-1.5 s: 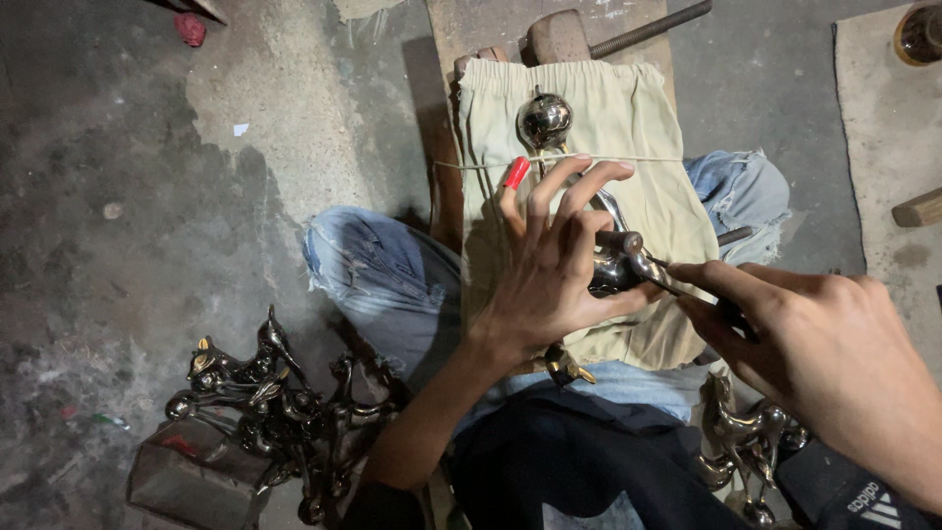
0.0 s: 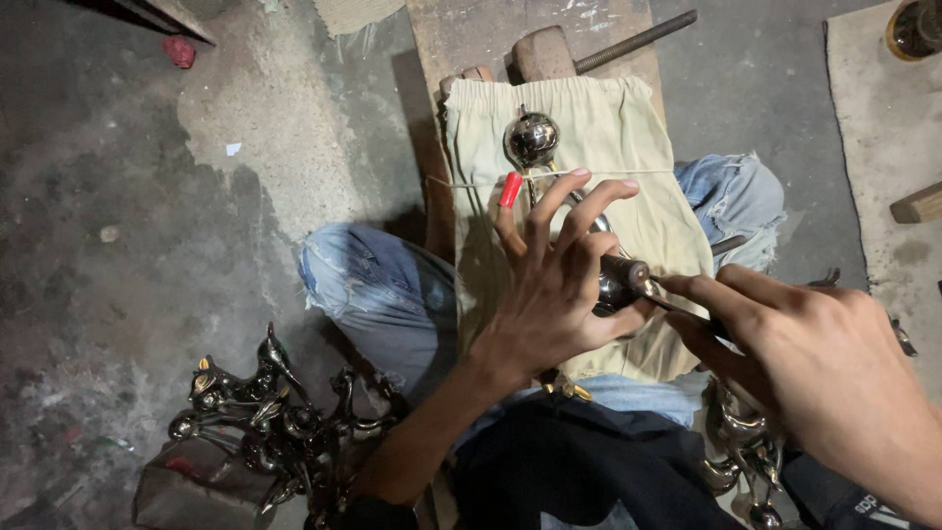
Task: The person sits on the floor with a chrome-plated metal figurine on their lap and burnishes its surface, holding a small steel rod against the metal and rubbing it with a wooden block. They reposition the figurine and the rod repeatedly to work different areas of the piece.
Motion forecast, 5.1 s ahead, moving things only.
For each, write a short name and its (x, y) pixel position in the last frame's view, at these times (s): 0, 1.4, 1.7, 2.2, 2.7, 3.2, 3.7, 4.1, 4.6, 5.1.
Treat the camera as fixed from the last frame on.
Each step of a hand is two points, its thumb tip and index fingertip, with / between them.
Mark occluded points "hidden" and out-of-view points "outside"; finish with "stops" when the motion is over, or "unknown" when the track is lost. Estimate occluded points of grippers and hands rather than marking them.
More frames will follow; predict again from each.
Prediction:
steel rod tool with dark handle: (624, 271) (624, 267) (597, 223) (609, 234) (627, 255) (628, 255) (620, 203) (637, 197) stops
metal divider compass: (698, 312) (694, 310) (699, 278) (763, 269) (703, 304) (704, 304) (687, 268) (679, 257) stops
left hand: (654, 305)/(611, 244) (661, 306)/(614, 245) (641, 293)/(603, 220) (651, 329)/(612, 235) (651, 308)/(615, 241) (649, 308)/(615, 242) (650, 295)/(606, 196) (635, 279)/(617, 195) (636, 280)/(620, 192) (633, 271)/(617, 193)
right hand: (694, 340)/(675, 273) (688, 334)/(667, 267) (707, 298)/(710, 263) (740, 297)/(729, 251) (705, 334)/(677, 274) (701, 327)/(680, 276) (695, 280)/(704, 271) (692, 299)/(722, 246) (685, 289)/(702, 233) (679, 302)/(681, 233)

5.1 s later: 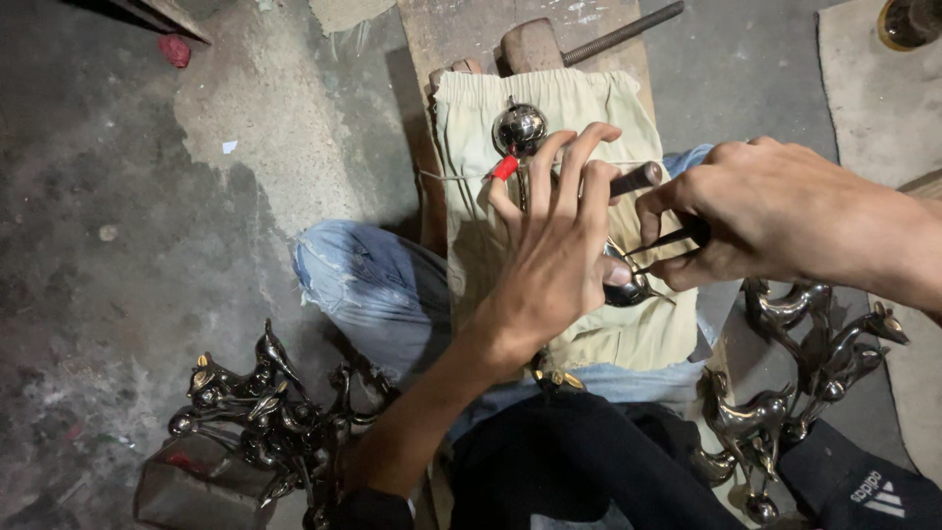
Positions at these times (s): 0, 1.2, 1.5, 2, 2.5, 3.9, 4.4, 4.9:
chrome deer figurine on a ball: (606, 259) (611, 260) (593, 268) (593, 268) (593, 268) (577, 270) stops
steel rod tool with dark handle: (630, 181) (630, 158) (564, 161) (475, 222) (563, 273) (644, 194) (655, 186) (644, 189)
metal divider compass: (671, 247) (673, 253) (693, 226) (748, 289) hidden hidden hidden hidden
left hand: (626, 263)/(607, 184) (608, 259)/(605, 170) (618, 235)/(572, 134) (535, 244)/(512, 231) (579, 282)/(598, 193) (528, 297)/(531, 273) stops
right hand: (671, 292)/(673, 225) (655, 269)/(672, 237) (686, 231)/(695, 211) (736, 284)/(754, 269) (712, 215)/(713, 185) (621, 220)/(637, 186) (628, 212)/(653, 170) (624, 212)/(669, 175)

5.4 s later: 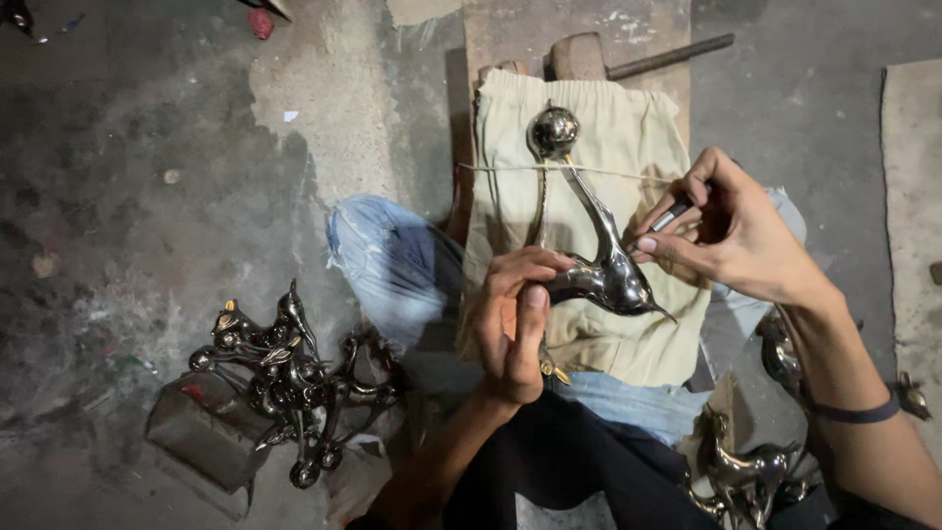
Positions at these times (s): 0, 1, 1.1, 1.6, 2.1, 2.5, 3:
chrome deer figurine on a ball: (592, 277) (575, 271) stops
steel rod tool with dark handle: (670, 215) (641, 277) (641, 277) (634, 274) (633, 275) (632, 277) (638, 287)
left hand: (537, 291)/(548, 271) (507, 279)/(503, 256) (488, 274)/(486, 255) (502, 264)/(509, 253) (501, 260)/(509, 251) (500, 260)/(507, 249) (493, 260)/(501, 250)
right hand: (648, 237)/(699, 204) (595, 283)/(609, 273) (591, 275)/(605, 265) (589, 272)/(602, 256) (591, 274)/(595, 265) (591, 276)/(596, 267) (591, 290)/(598, 278)

